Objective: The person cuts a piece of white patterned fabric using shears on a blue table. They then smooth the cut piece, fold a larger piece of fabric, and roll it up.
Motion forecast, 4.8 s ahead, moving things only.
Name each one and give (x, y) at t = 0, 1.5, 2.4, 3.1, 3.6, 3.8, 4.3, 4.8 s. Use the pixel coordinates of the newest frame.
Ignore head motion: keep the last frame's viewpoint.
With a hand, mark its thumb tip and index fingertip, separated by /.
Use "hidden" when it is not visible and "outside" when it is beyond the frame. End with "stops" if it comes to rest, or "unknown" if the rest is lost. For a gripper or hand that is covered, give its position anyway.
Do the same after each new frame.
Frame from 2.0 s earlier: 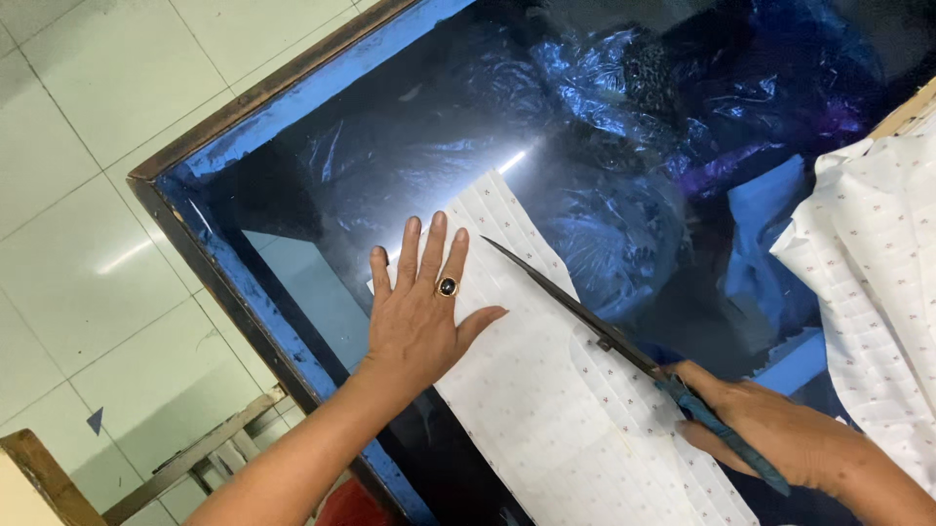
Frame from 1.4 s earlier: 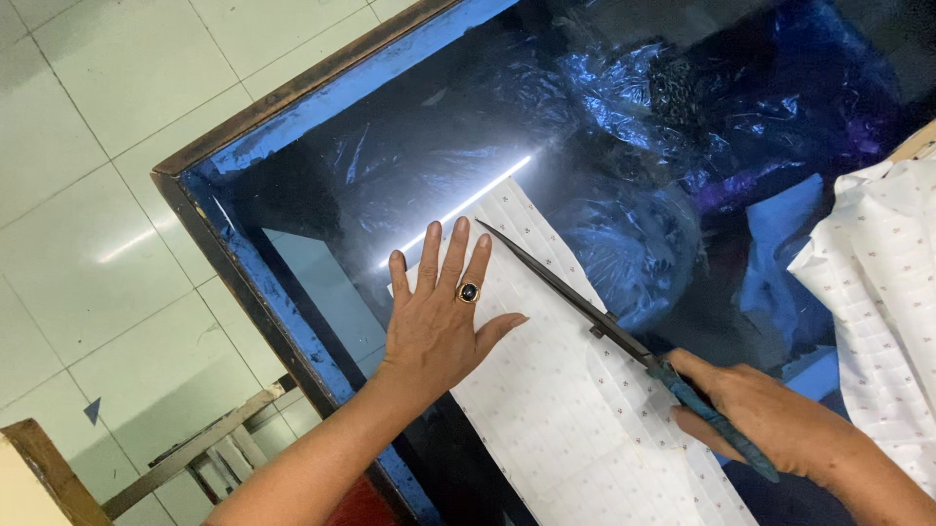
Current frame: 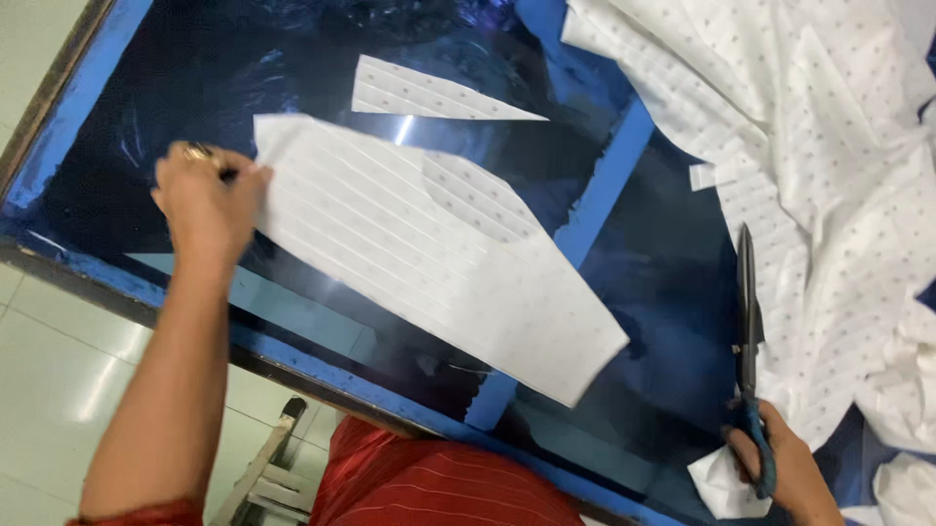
large shears with blue handles: (749, 358) (731, 394) (706, 366) (694, 401) (659, 442) (642, 459) (606, 471) (585, 466)
white patterned fabric yoke piece: (439, 256) (454, 295) stops
left hand: (267, 179)/(255, 180) (562, 419)/(523, 366) (567, 421)/(534, 364) (565, 421)/(535, 367) (566, 424)/(532, 366) (560, 425)/(526, 365) (511, 384)/(504, 342) (490, 364)/(499, 302)
right hand: (728, 435)/(732, 418) (798, 444)/(748, 419) (786, 407)/(742, 381) (766, 454)/(740, 441) (713, 517)/(699, 499) outside/(678, 520) outside outside

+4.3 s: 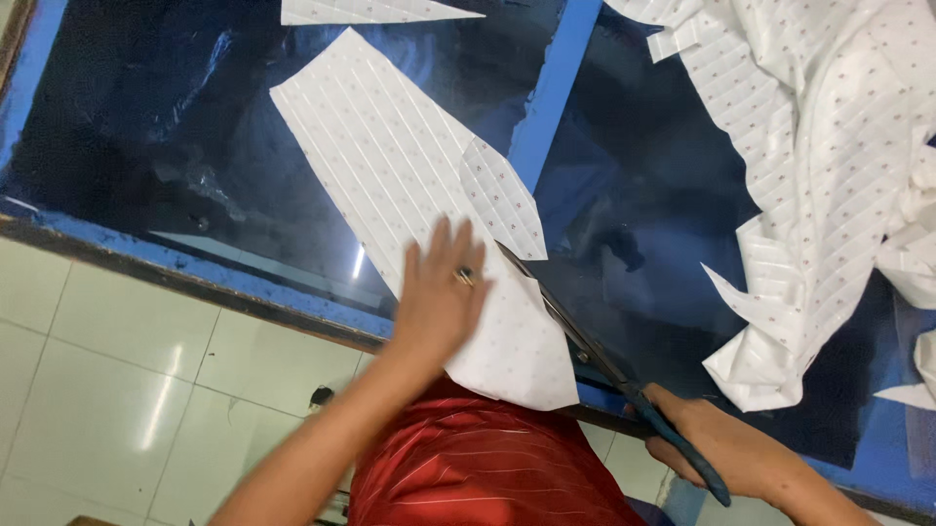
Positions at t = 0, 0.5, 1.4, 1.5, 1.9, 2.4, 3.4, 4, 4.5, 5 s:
large shears with blue handles: (607, 368) (577, 365) (643, 375) (643, 370) (611, 384) (573, 354) (542, 330) (507, 316) (470, 309) (438, 291)
white patterned fabric yoke piece: (431, 219) (431, 219) (430, 222) (428, 215) (420, 214) (414, 210) (408, 206) (392, 164) (379, 173) (378, 172)
left hand: (491, 286)/(481, 250) (467, 269)/(467, 206) (552, 331)/(526, 312) (524, 317)/(523, 318) (495, 337)/(497, 331) (495, 334)/(496, 329) (488, 326)/(479, 325) (374, 207)/(385, 191) (420, 192)/(453, 152) (424, 198)/(454, 154)
right hand: (648, 448)/(636, 434) (612, 459)/(619, 446) (691, 460)/(671, 447) (698, 459)/(683, 448) (657, 467)/(632, 458) (602, 448)/(598, 419) (573, 423)/(568, 417) (526, 425)/(518, 418) (468, 413)/(464, 396) (409, 420)/(404, 389)

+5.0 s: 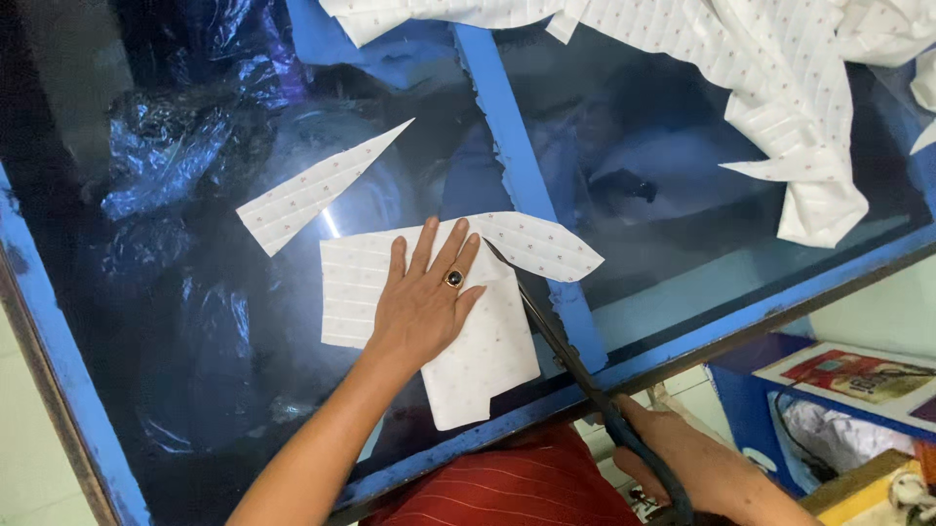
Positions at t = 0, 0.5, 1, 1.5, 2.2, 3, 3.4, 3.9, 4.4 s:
large shears with blue handles: (579, 373) (543, 379) (523, 367) (523, 360) (855, 243) (846, 175) (853, 162) (880, 162) (880, 162)
white patterned fabric yoke piece: (431, 307) (424, 305) (424, 305) (424, 305) (441, 309) (437, 294) (426, 291) (560, 291) (536, 280)
small leaf-shaped fabric offcut: (541, 245) (541, 245) (541, 245) (541, 245) (541, 245) (541, 245) (541, 245) (771, 136) (734, 157)
left hand: (483, 297)/(474, 244) (478, 295)/(476, 243) (468, 295)/(475, 241) (469, 294)/(477, 241) (485, 276)/(473, 244) (480, 353)/(469, 350) (459, 372)/(446, 362) (738, 306)/(713, 237) (364, 316)/(319, 327)
right hand: (622, 475)/(595, 453) (556, 467)/(546, 446) (535, 451)/(518, 433) (527, 437)/(520, 425) (796, 300)/(791, 301) (830, 185)/(855, 167) (846, 178)/(865, 172) (767, 139)/(780, 103) (687, 255)/(714, 234)

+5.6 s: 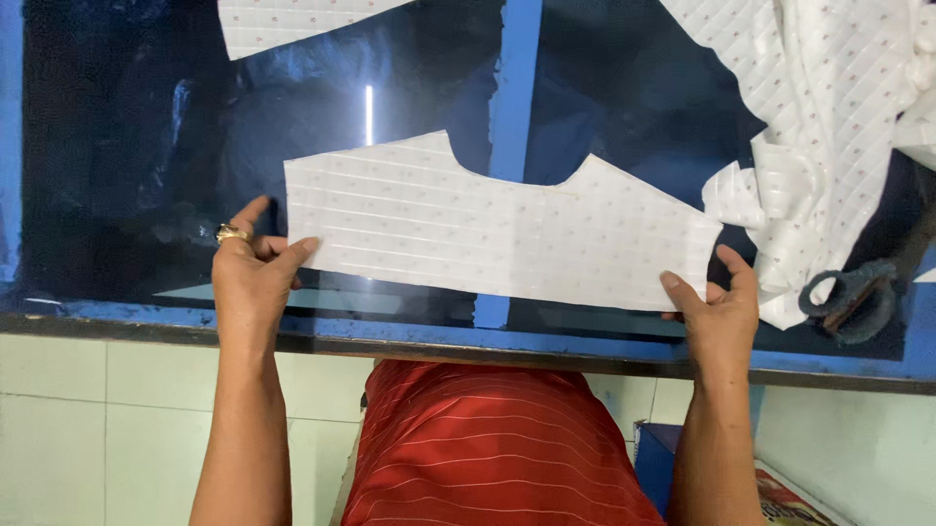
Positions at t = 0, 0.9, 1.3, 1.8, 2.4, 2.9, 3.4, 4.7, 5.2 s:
white patterned fabric yoke piece: (505, 237) (493, 236) (488, 298) (483, 249) (483, 250) (489, 252) (481, 253) stops
yellow tailor's chalk: outside outside outside outside outside outside outside hidden (552, 254)
left hand: (313, 251)/(269, 212) (309, 281)/(316, 239) (242, 271)/(248, 256) (328, 194)/(315, 197) (326, 191)/(310, 206) (322, 186)/(296, 203) (599, 296)/(604, 259) (610, 294)/(607, 264) (527, 297)/(512, 223)
right hand: (668, 283)/(722, 259) (684, 322)/(678, 280) (740, 357)/(746, 338) (671, 259)/(678, 266) (669, 255)/(712, 286) (678, 259)/(715, 293) outside outside (542, 267)/(541, 260)

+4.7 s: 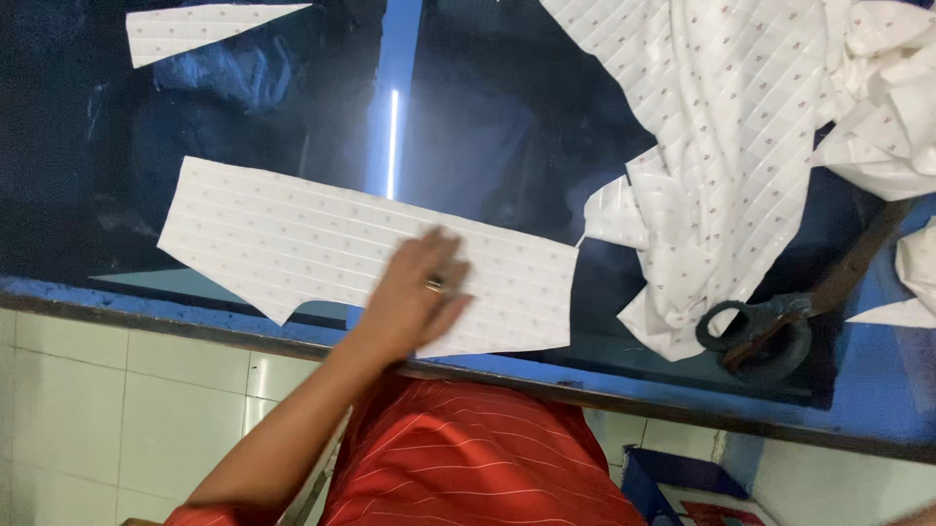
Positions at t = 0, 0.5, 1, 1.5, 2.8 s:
white patterned fabric yoke piece: (373, 260) (373, 260) (373, 260) (371, 257) (312, 230)
yellow tailor's chalk: hidden (337, 259) (335, 242) (473, 259) (427, 254)
left hand: (468, 304)/(468, 274) (382, 302)/(374, 227) (377, 297)/(373, 223) (239, 213)/(232, 179) (286, 258)/(282, 240)
right hand: (932, 349)/(923, 335) (389, 272)/(390, 266) (403, 262)/(410, 262) (525, 261)/(534, 260) (473, 256)/(483, 258)

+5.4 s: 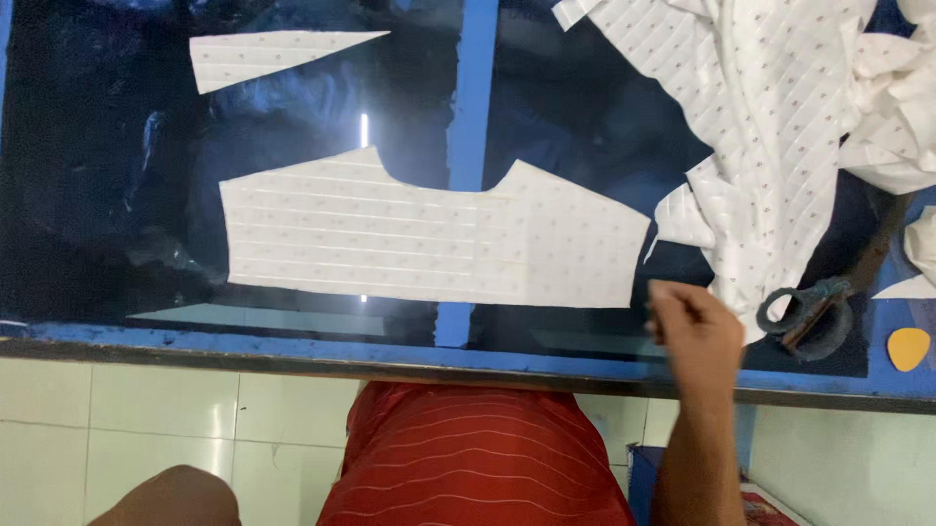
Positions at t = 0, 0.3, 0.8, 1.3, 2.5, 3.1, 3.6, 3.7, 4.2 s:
white patterned fabric yoke piece: (439, 244) (443, 247) (442, 246) (437, 245) (621, 326) (932, 333) (831, 190) (844, 223) (844, 223)
large white patterned fabric: (753, 102) (753, 102) (753, 102) (753, 102) (753, 102) (511, 65) (410, 125) (410, 125) (333, 208)
left hand: (76, 347)/(30, 289) (184, 223)/(183, 231) (257, 239)/(230, 239) (248, 239)/(208, 214) (659, 147)/(666, 135) (249, 173)/(243, 163) (143, 282)/(123, 284) (177, 266)/(148, 267) (77, 274)/(75, 300)
right hand: (659, 299)/(661, 296) (637, 283)/(657, 287) (628, 265)/(665, 247) (627, 275)/(665, 247) (645, 351)/(667, 318) (889, 310)/(926, 296) (795, 232)/(903, 223) (703, 174)/(778, 148) (585, 331)/(603, 329)

